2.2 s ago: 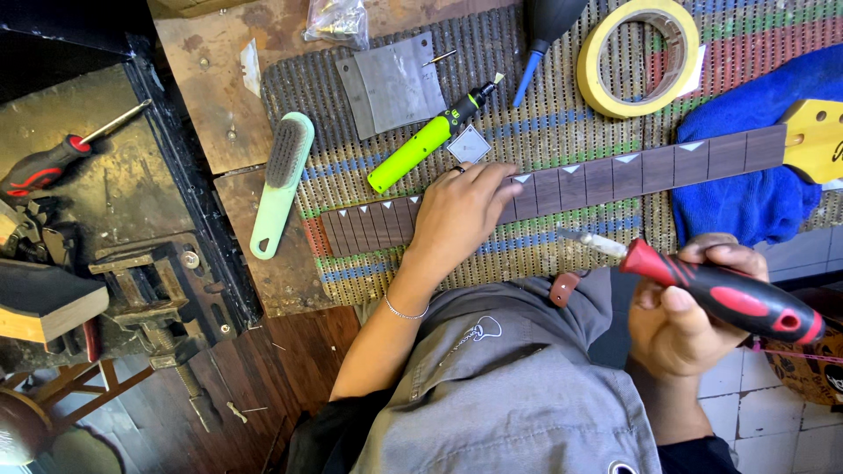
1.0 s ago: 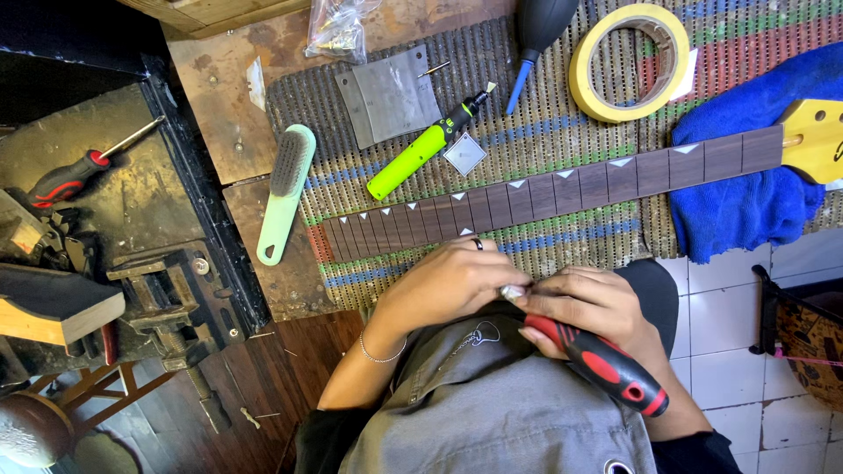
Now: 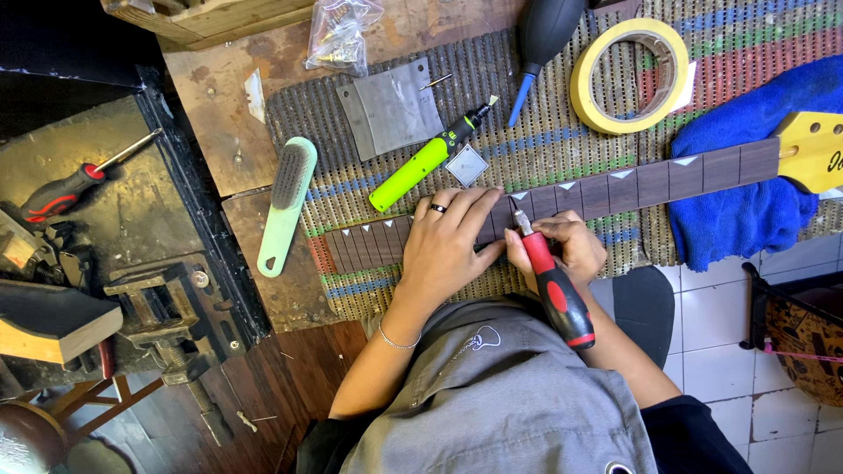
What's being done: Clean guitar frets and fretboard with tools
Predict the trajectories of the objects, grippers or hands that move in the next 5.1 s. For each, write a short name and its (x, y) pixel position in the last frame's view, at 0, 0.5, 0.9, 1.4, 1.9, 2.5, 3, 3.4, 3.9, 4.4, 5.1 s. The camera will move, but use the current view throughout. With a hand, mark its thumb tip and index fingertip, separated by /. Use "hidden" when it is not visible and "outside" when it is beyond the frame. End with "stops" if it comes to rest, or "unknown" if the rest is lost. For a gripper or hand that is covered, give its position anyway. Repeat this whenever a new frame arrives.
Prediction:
red and black handled fret slot cleaning tool: (551, 282) (550, 281) (551, 281) (546, 283) (569, 277) (563, 264) (529, 170) (570, 271) (527, 164) (520, 151) (523, 179)
right hand: (510, 231)/(534, 230) (511, 229)/(535, 232) (510, 230)/(533, 232) (511, 227)/(514, 218) (518, 237)/(522, 239) (511, 234)/(518, 239) (498, 197)/(522, 219) (514, 245)/(517, 241) (492, 192)/(516, 211) (486, 195)/(521, 218) (492, 211)/(533, 234)

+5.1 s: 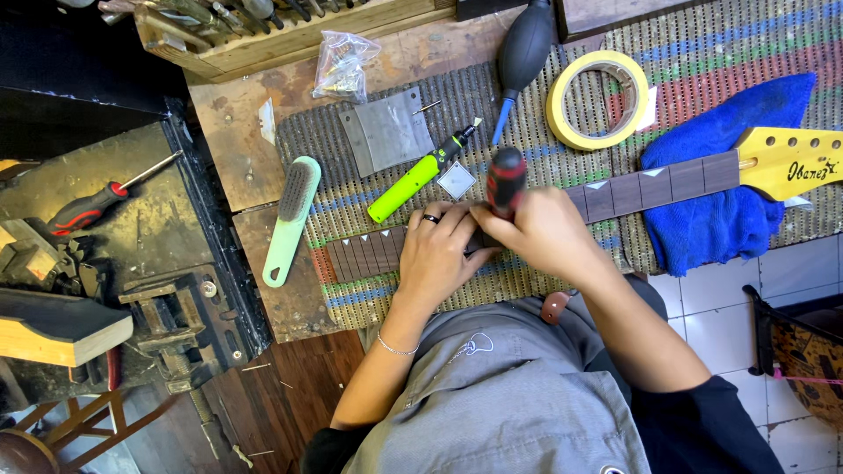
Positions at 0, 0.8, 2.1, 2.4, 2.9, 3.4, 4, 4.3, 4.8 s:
red and black handled fret slot cleaning tool: (504, 187) (541, 283) (531, 182) (611, 215) (544, 278) (533, 298) (527, 177) (630, 221) (549, 277)
left hand: (493, 252)/(483, 213) (490, 252)/(485, 201) (489, 251)/(483, 205) (495, 251)/(493, 229) (488, 253)/(485, 201) (489, 248)/(483, 200) (491, 252)/(483, 205) (496, 255)/(497, 239) (490, 250)/(485, 201)
right hand: (477, 216)/(516, 237) (498, 240)/(509, 226) (496, 213)/(510, 231) (531, 201)/(527, 212) (499, 235)/(503, 226) (498, 253)/(502, 246) (500, 219)/(507, 226) (542, 202)/(544, 206) (497, 240)/(505, 225)

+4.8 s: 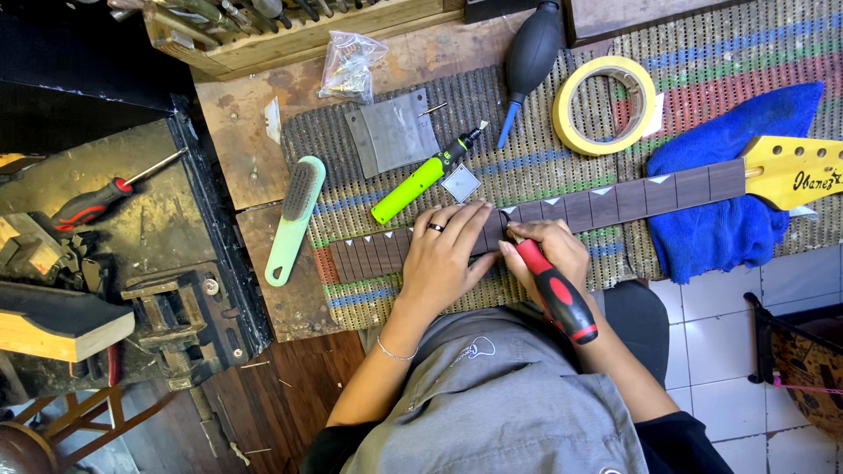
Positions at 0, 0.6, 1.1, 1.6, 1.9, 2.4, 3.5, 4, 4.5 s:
red and black handled fret slot cleaning tool: (552, 283) (545, 321) (632, 178) (552, 284) (547, 284) (552, 312) (607, 256) (555, 171) (507, 157)
neon green rotary tool: (425, 175) (425, 175) (425, 175) (425, 175) (425, 175) (425, 175) (425, 175) (437, 167) (443, 196)
left hand: (494, 254)/(490, 206) (499, 253)/(490, 206) (502, 253)/(497, 215) (493, 259)/(487, 217) (491, 256)/(484, 211) (494, 253)/(481, 211) (516, 295)/(523, 282) (422, 194)/(414, 167) (444, 243)/(436, 192)
right hand: (501, 244)/(510, 230) (505, 269)/(508, 265) (548, 201)/(549, 215) (505, 245)/(512, 231) (500, 244)/(506, 231) (504, 265)/(509, 262) (565, 270)/(571, 268) (572, 200)/(575, 168) (510, 192)/(511, 153)

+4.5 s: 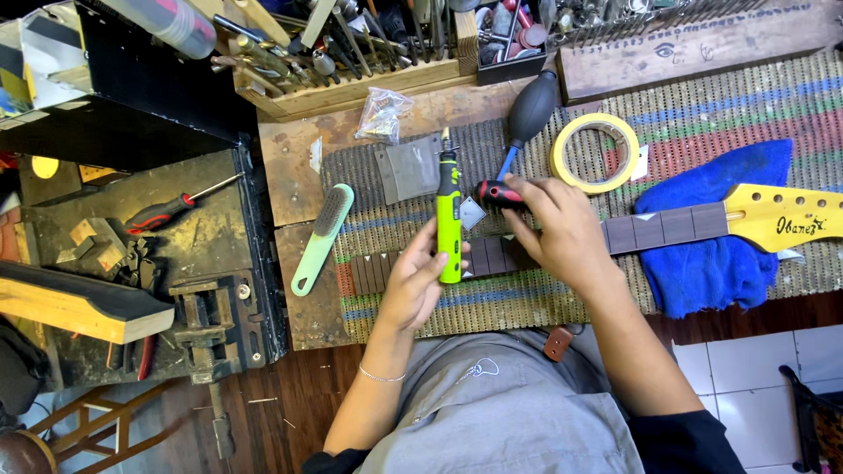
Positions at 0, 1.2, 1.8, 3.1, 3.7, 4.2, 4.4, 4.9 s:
neon green rotary tool: (449, 217) (532, 284) (634, 323) (557, 308) (555, 288) (551, 282) stops
Ibanez guitar neck: (599, 238) (599, 238) (599, 238) (584, 247) (582, 250) stops
left hand: (446, 255)/(443, 215) (540, 339)/(527, 264) (533, 245)/(543, 222) (529, 275)/(510, 238) (533, 265)/(513, 232) stops
right hand: (507, 217)/(506, 183) (522, 238)/(528, 218) (595, 263)/(623, 257) (525, 256)/(527, 239) (518, 239)/(522, 231) (517, 235)/(520, 229) stops

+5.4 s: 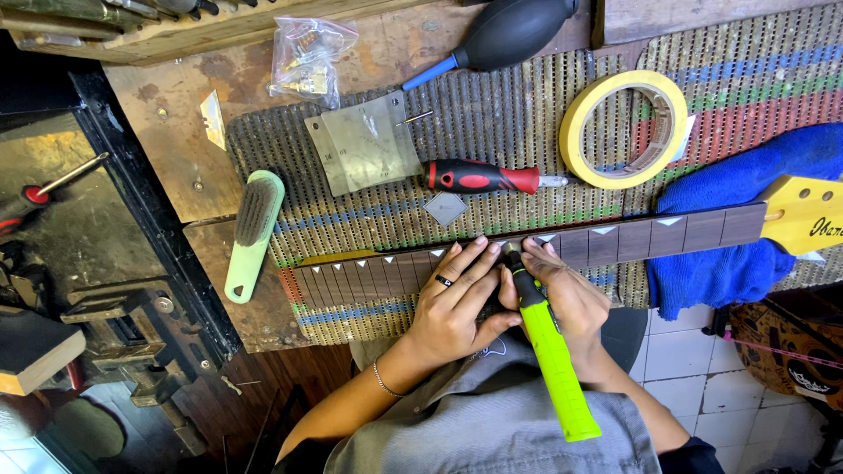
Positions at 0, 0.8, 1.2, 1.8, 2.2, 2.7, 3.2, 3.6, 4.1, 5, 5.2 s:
neon green rotary tool: (551, 346) (556, 376) (555, 378) (555, 379) (554, 349) (553, 347) (552, 346) (548, 344) (542, 348) (553, 349) (553, 348)
left hand: (526, 317)/(505, 270) (532, 341)/(479, 306) (530, 342)/(478, 309) (530, 342)/(477, 310) (526, 333)/(490, 276) (527, 325)/(494, 275) (528, 324)/(494, 277) (528, 328)/(493, 277) (522, 334)/(492, 279) unknown
right hand: (515, 268)/(514, 260) (502, 324)/(521, 291) (502, 335)/(521, 295) (502, 335)/(521, 295) (501, 280)/(521, 261) (504, 274)/(522, 257) (500, 280)/(518, 260) (501, 275)/(515, 257) (502, 277)/(515, 263) (494, 285)/(516, 257) (494, 286)/(517, 257)

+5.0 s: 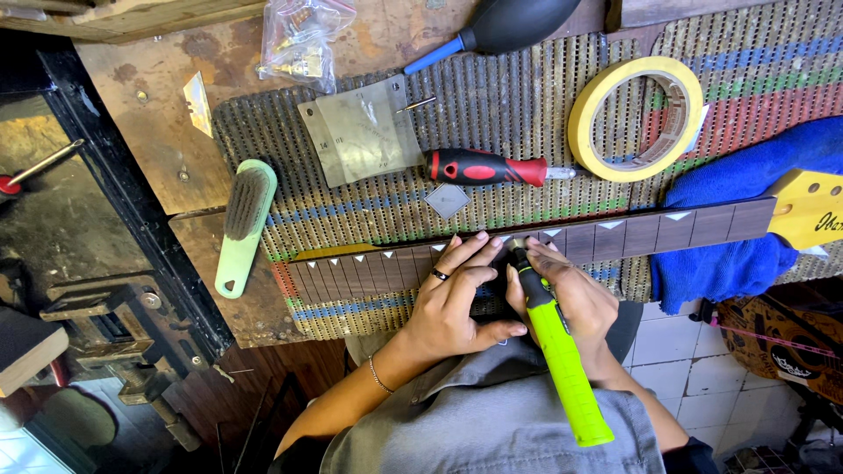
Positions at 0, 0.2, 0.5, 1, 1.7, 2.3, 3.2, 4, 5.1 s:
neon green rotary tool: (558, 348) (559, 347) (557, 345) (557, 369) (556, 379) (555, 349) (557, 360) (578, 396) (456, 292)
Ibanez guitar neck: (582, 242) (582, 242) (582, 241) (583, 245) (584, 248) (583, 246) (582, 243) (585, 256) (620, 312)
right hand: (497, 281)/(521, 253) (498, 282)/(522, 253) (506, 276)/(524, 254) (513, 300)/(525, 284) (513, 305)/(521, 292) (503, 270)/(522, 252) (512, 283)/(523, 271) (523, 312)/(539, 301) (521, 227)/(534, 212)

